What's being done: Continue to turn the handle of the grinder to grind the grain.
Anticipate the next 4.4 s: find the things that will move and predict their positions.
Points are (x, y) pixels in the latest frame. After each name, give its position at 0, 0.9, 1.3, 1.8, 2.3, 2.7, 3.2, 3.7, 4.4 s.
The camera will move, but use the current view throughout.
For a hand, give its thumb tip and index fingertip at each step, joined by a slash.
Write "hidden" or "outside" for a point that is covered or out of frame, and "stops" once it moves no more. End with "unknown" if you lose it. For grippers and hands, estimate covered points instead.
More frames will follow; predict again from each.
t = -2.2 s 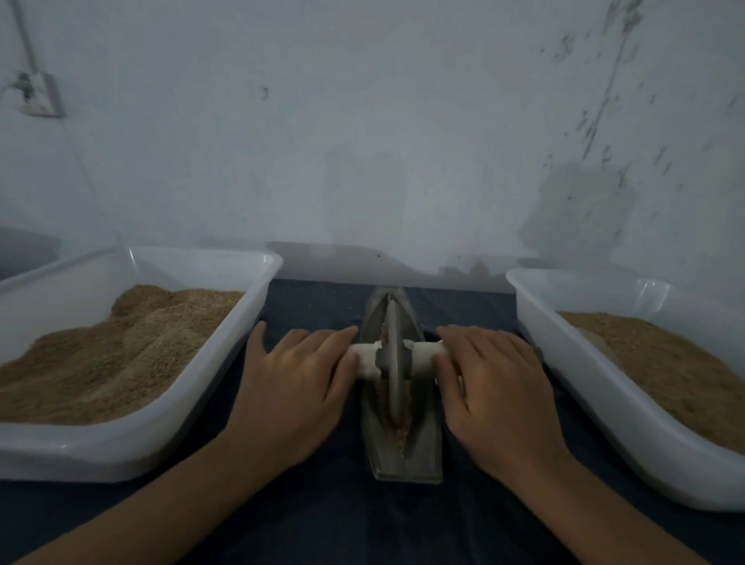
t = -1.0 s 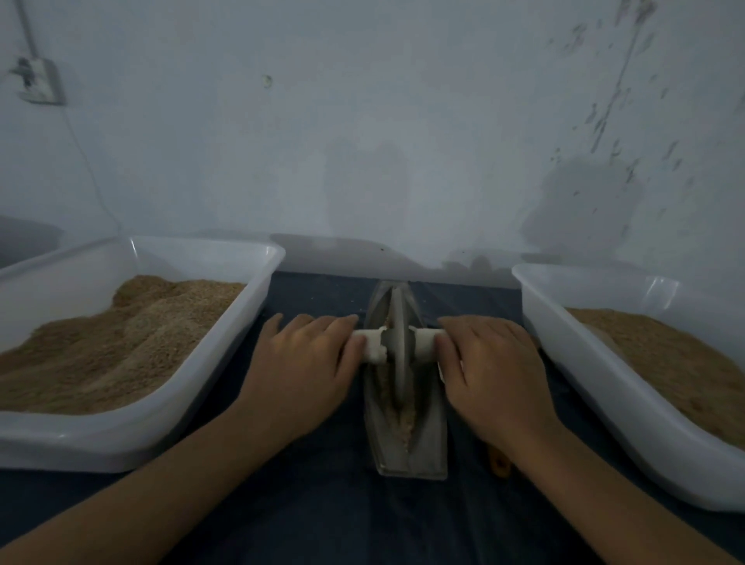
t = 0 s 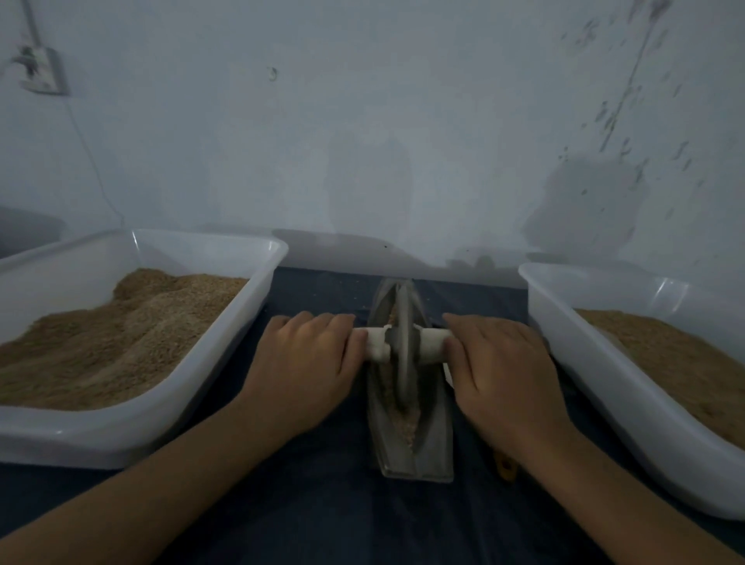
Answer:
metal grinding wheel with white-wrapped handle: (405, 344) (405, 353) (406, 304) (411, 355) (398, 303) (410, 347) (403, 305) (411, 351) (399, 322)
left hand: (356, 327)/(350, 335) (351, 346)/(351, 313) (357, 280)/(348, 298) (356, 354)/(356, 317) (360, 292)/(347, 304) (358, 345)/(353, 309) (365, 290)/(352, 303) (363, 350)/(352, 342) (358, 307)/(344, 322)
right hand: (458, 337)/(449, 322) (460, 356)/(455, 318) (444, 288)/(450, 318) (467, 363)/(455, 328) (431, 279)/(446, 314) (456, 356)/(453, 324) (436, 289)/(451, 320) (460, 361)/(457, 352) (442, 310)/(451, 328)

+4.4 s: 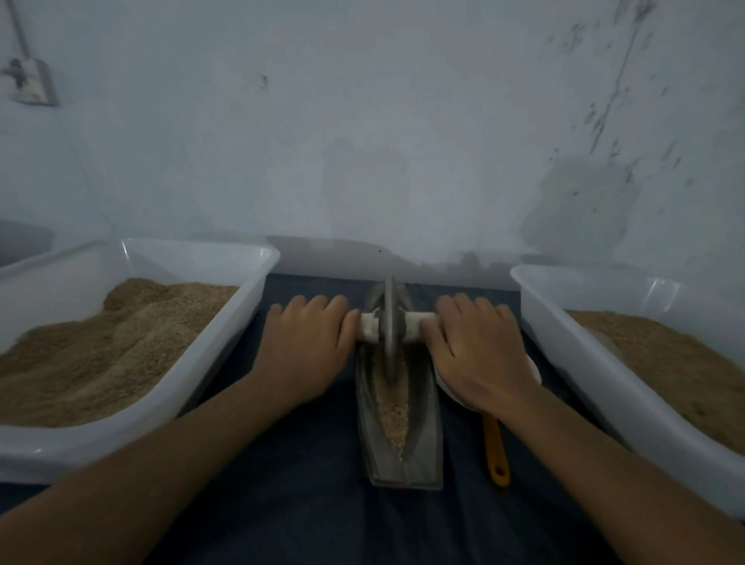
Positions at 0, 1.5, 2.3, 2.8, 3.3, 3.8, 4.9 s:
metal grinding wheel with white-wrapped handle: (390, 327) (398, 321) (394, 344) (384, 327) (394, 335) (396, 339) (408, 362)
left hand: (348, 313)/(335, 329) (357, 294)/(342, 310) (349, 333)/(335, 352) (344, 313)/(332, 331) (354, 321)/(336, 338) (353, 330)/(336, 344) (351, 375)/(351, 358)
right hand: (432, 315)/(442, 333) (434, 301)/(449, 333) (435, 334)/(450, 350) (427, 312)/(439, 329) (432, 337)/(444, 344) (437, 330)/(437, 343) (447, 385)/(443, 363)

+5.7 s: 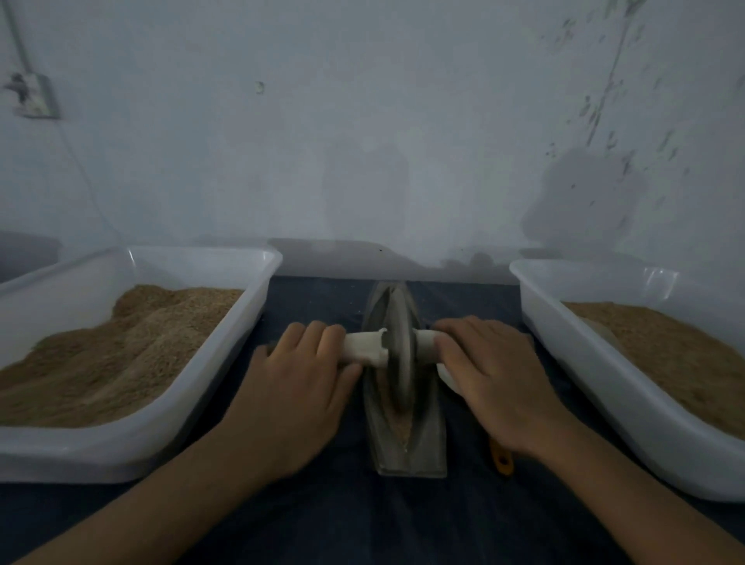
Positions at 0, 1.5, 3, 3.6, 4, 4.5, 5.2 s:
metal grinding wheel with white-wrapped handle: (400, 347) (394, 306) (393, 350) (399, 346) (395, 330) (404, 348) (397, 318)
left hand: (354, 360)/(344, 354) (360, 289)/(348, 301) (347, 354)/(346, 360) (356, 339)/(358, 347) (357, 313)/(346, 335) (355, 338)/(359, 338) (357, 294)/(344, 312)
right hand: (443, 335)/(430, 341) (428, 288)/(432, 312) (436, 342)/(434, 317) (439, 343)/(433, 331) (434, 319)/(434, 326) (441, 338)/(432, 329) (432, 296)/(439, 326)

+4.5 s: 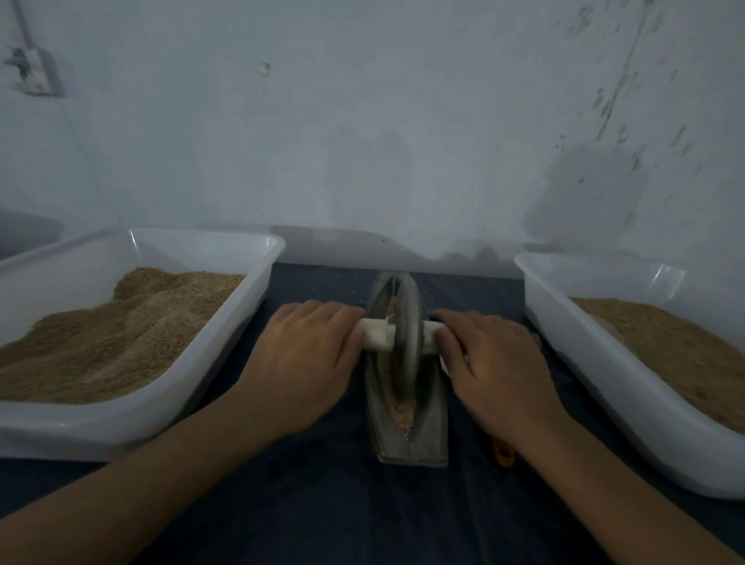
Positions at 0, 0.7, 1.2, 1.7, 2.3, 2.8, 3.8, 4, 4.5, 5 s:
metal grinding wheel with white-wrapped handle: (407, 337) (400, 307) (404, 329) (402, 327) (404, 299) (399, 343) (400, 338) (400, 306) (395, 342) (399, 300)
left hand: (359, 326)/(361, 326) (360, 282)/(347, 300) (354, 310)/(352, 327) (362, 304)/(352, 330) (374, 265)/(349, 298) (351, 333)/(338, 356) (357, 321)/(345, 350) (358, 284)/(345, 303) (356, 328)/(344, 359) (358, 278)/(347, 295)
right hand: (445, 328)/(435, 319) (436, 287)/(442, 317) (434, 326)/(431, 304) (435, 325)/(433, 316) (432, 286)/(437, 312) (443, 343)/(436, 314) (441, 335)/(439, 311) (431, 289)/(437, 315) (444, 337)/(434, 313) (431, 282)/(438, 311)

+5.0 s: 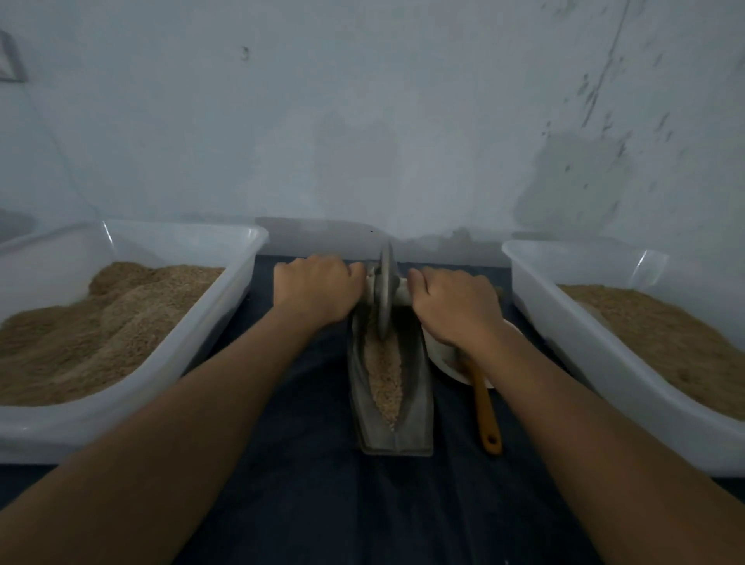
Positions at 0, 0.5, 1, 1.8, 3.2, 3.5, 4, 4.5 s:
metal grinding wheel with white-wrapped handle: (385, 290) (385, 328) (381, 305) (387, 297) (386, 326) (388, 290) (388, 325) (376, 287)
left hand: (344, 268)/(332, 285) (342, 317)/(337, 309) (343, 290)/(334, 299) (349, 269)/(331, 298) (339, 322)/(345, 302) (342, 270)/(331, 292) (342, 322)/(342, 303) (332, 280)/(324, 290)
right hand: (418, 271)/(426, 300) (425, 333)/(425, 299) (414, 294)/(416, 293) (420, 280)/(424, 304) (420, 339)/(419, 299) (418, 277)/(417, 296) (419, 336)/(419, 304) (401, 268)/(409, 285)

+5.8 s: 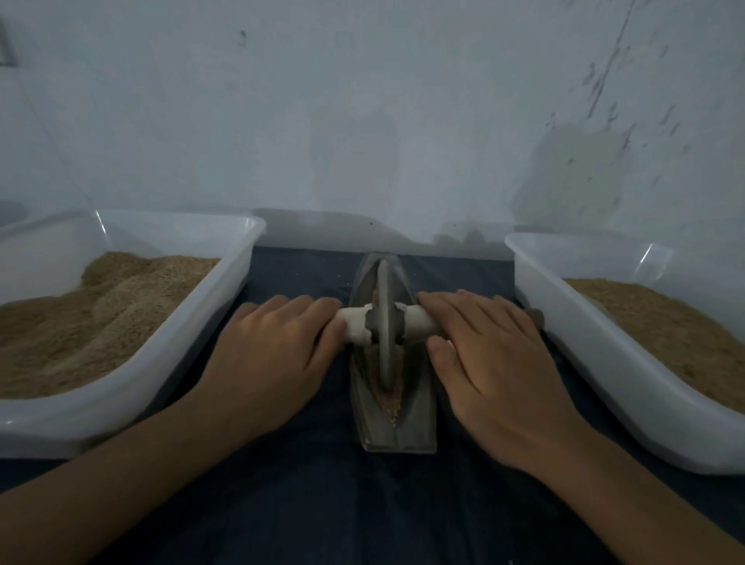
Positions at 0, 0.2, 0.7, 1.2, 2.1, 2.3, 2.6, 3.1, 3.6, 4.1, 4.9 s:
metal grinding wheel with white-wrapped handle: (385, 324) (387, 305) (382, 307) (386, 291) (387, 294) (390, 287) (383, 327) (387, 280) (384, 313) (383, 285) (385, 300)
left hand: (337, 319)/(336, 323) (341, 289)/(328, 313) (338, 293)/(325, 318) (341, 271)/(328, 288) (349, 276)/(332, 297) (351, 264)/(336, 289) (334, 335)/(330, 321) (347, 259)/(333, 282) (347, 294)/(321, 328) (345, 267)/(333, 275) (344, 278)/(321, 319)
right hand: (439, 334)/(425, 299) (420, 306)/(416, 287) (418, 303)/(412, 295) (402, 290)/(416, 293) (403, 291)/(415, 271) (408, 283)/(417, 280) (426, 344)/(420, 300) (415, 269)/(418, 287) (419, 316)/(415, 287) (402, 259)/(408, 292) (407, 281)/(403, 279)

